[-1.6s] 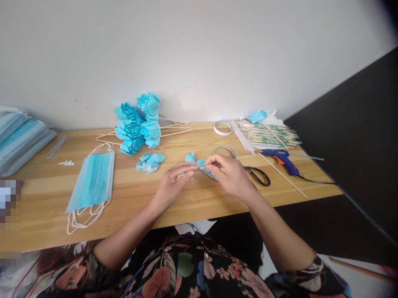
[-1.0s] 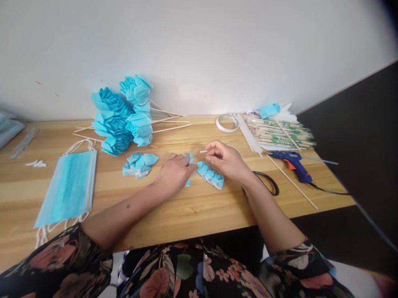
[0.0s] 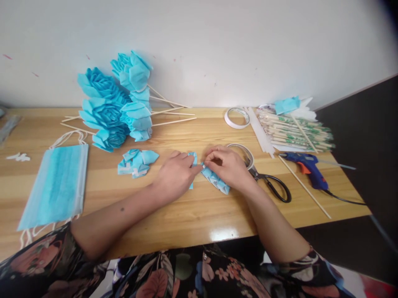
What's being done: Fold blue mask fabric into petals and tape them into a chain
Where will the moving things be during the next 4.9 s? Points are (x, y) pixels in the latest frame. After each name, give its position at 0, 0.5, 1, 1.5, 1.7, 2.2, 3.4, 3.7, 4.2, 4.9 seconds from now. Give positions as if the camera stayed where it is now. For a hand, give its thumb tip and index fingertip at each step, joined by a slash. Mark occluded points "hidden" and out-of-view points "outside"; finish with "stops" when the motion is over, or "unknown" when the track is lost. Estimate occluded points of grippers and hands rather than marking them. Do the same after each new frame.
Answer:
chain of folded blue petals: (215, 180) (215, 181) (215, 178) (218, 179) (215, 179) (207, 192) (175, 163) (172, 170) (185, 160) (179, 167)
small piece of white tape: (203, 166) (202, 167) (203, 164) hidden hidden hidden (163, 152) (164, 152) (185, 139) (184, 146)
left hand: (197, 168)/(197, 168) (199, 167)/(199, 169) (198, 169)/(198, 169) (198, 168)/(204, 168) (198, 165)/(202, 164) (199, 169)/(188, 180) (170, 159)/(177, 152) (181, 170)/(175, 143) (183, 169)/(178, 172) (180, 170)/(175, 175)
right hand: (206, 162)/(206, 166) (206, 163)/(207, 165) (207, 161)/(206, 159) (210, 160)/(206, 163) (209, 161)/(207, 164) (205, 167)/(204, 169) (190, 163)/(189, 139) (189, 165)/(179, 154) (192, 159)/(191, 157) (185, 167)/(186, 168)

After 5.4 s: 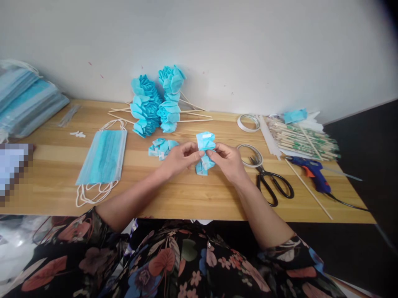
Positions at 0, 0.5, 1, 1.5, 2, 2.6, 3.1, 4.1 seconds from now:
chain of folded blue petals: (206, 148) (197, 139) (199, 141) (199, 140) (197, 140) (199, 142) (195, 144) (205, 157)
small piece of white tape: (206, 135) (190, 127) (195, 127) (195, 126) (193, 127) (195, 128) (190, 131) hidden
left hand: (204, 152)/(197, 157) (197, 144)/(191, 150) (205, 155)/(200, 149) (202, 152)/(200, 148) (203, 156)/(200, 146) (205, 155)/(201, 149) (201, 152)/(196, 148) (201, 149)/(197, 148)
right hand: (206, 152)/(206, 155) (207, 150)/(204, 140) (205, 153)/(202, 142) (208, 151)/(205, 141) (211, 148)/(204, 140) (205, 153)/(201, 141) (223, 141)/(207, 138) (217, 149)/(214, 149)

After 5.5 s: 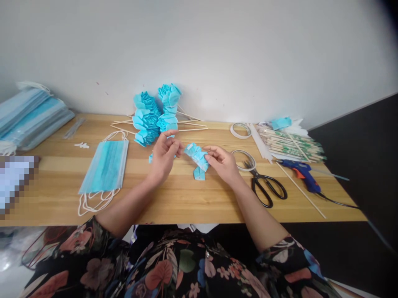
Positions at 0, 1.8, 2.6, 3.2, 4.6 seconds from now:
chain of folded blue petals: (197, 156) (209, 161) stops
black scissors: (264, 184) (264, 184) (263, 185) (262, 186) (252, 208)
thin roll of white tape: (243, 161) (243, 161) (243, 161) (245, 161) (233, 163)
right hand: (206, 156)/(203, 150) (243, 168)/(234, 163) (270, 179)/(263, 171) (261, 186)/(261, 177) (246, 210)/(226, 197)

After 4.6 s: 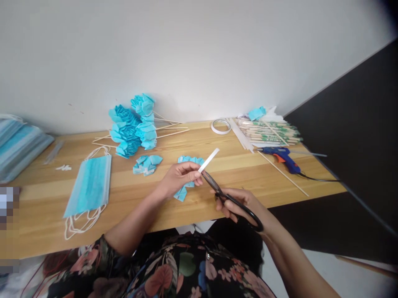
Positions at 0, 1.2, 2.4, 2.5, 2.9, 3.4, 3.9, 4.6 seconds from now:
black scissors: (228, 200) (230, 200) (230, 199) (231, 201) (249, 204) (252, 173) stops
thin roll of white tape: (209, 160) (207, 159) (214, 161) (214, 162) (226, 167) (227, 163) stops
small piece of white tape: hidden hidden (204, 174) (205, 176) (223, 174) (215, 178) (211, 184) (206, 162)
left hand: (203, 174)/(203, 174) (201, 171)/(201, 173) (204, 180)/(204, 177) (207, 177)/(207, 176) (221, 173)/(225, 170) (215, 183)/(210, 186) (208, 185)/(208, 191) (196, 169)/(198, 170)
right hand: (223, 203)/(209, 193) (222, 203)/(211, 193) (228, 198)/(211, 194) (228, 204)/(211, 198) (238, 203)/(228, 190) (254, 177)/(248, 167) (216, 183)/(216, 188) (208, 158)/(209, 162)

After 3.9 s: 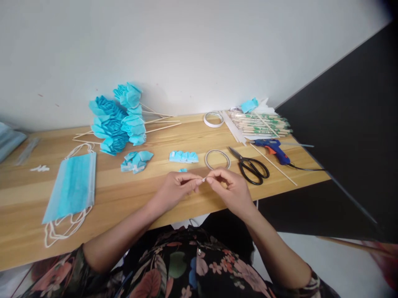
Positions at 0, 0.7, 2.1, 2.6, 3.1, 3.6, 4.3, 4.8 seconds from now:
chain of folded blue petals: (184, 156) (191, 157) (191, 156) (192, 161) (193, 161) (193, 159) (185, 158) (185, 158)
wooden stick: (274, 164) (274, 164) (274, 164) (274, 164) (274, 164) (274, 164) (278, 155) (219, 147)
small piece of white tape: (204, 179) (199, 156) (193, 136) (195, 136) (194, 135) hidden hidden (224, 134)
left hand: (201, 180)/(201, 186) (189, 164)/(192, 165) (187, 157)/(194, 157) (191, 154)/(189, 158) (191, 156)/(188, 161) (193, 154)/(191, 160) (196, 179)/(196, 178) (192, 174)/(190, 175)
right hand: (209, 177)/(209, 182) (201, 152)/(202, 156) (199, 153)/(194, 137) (197, 154)/(194, 137) (198, 152)/(194, 137) (240, 139)/(246, 122) (285, 164)/(287, 153) (232, 143)/(224, 135)

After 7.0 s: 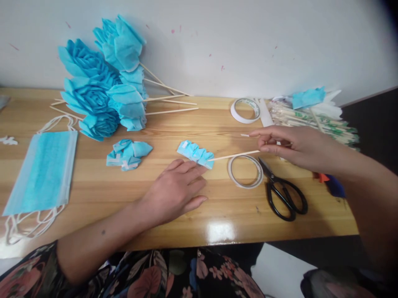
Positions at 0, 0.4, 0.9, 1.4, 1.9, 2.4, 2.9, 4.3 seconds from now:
wooden stick: (239, 155) (240, 154) (239, 151) (236, 152) (281, 160) (294, 178) stops
small piece of white tape: (245, 136) (243, 135) (242, 133) (236, 136) (233, 148) (230, 162) (208, 157) hidden
left hand: (205, 196)/(203, 186) (205, 195)/(204, 183) (208, 196)/(203, 183) (207, 195)/(202, 183) (206, 194)/(202, 183) (207, 196)/(202, 184) (208, 196)/(202, 184) (207, 183)/(200, 173)
right hand: (259, 146)/(247, 135) (259, 147)/(245, 136) (257, 145)/(244, 133) (256, 144)/(242, 137) (307, 167)/(302, 146) (238, 164)/(234, 165) (212, 157)/(208, 161) (213, 153)/(217, 152)

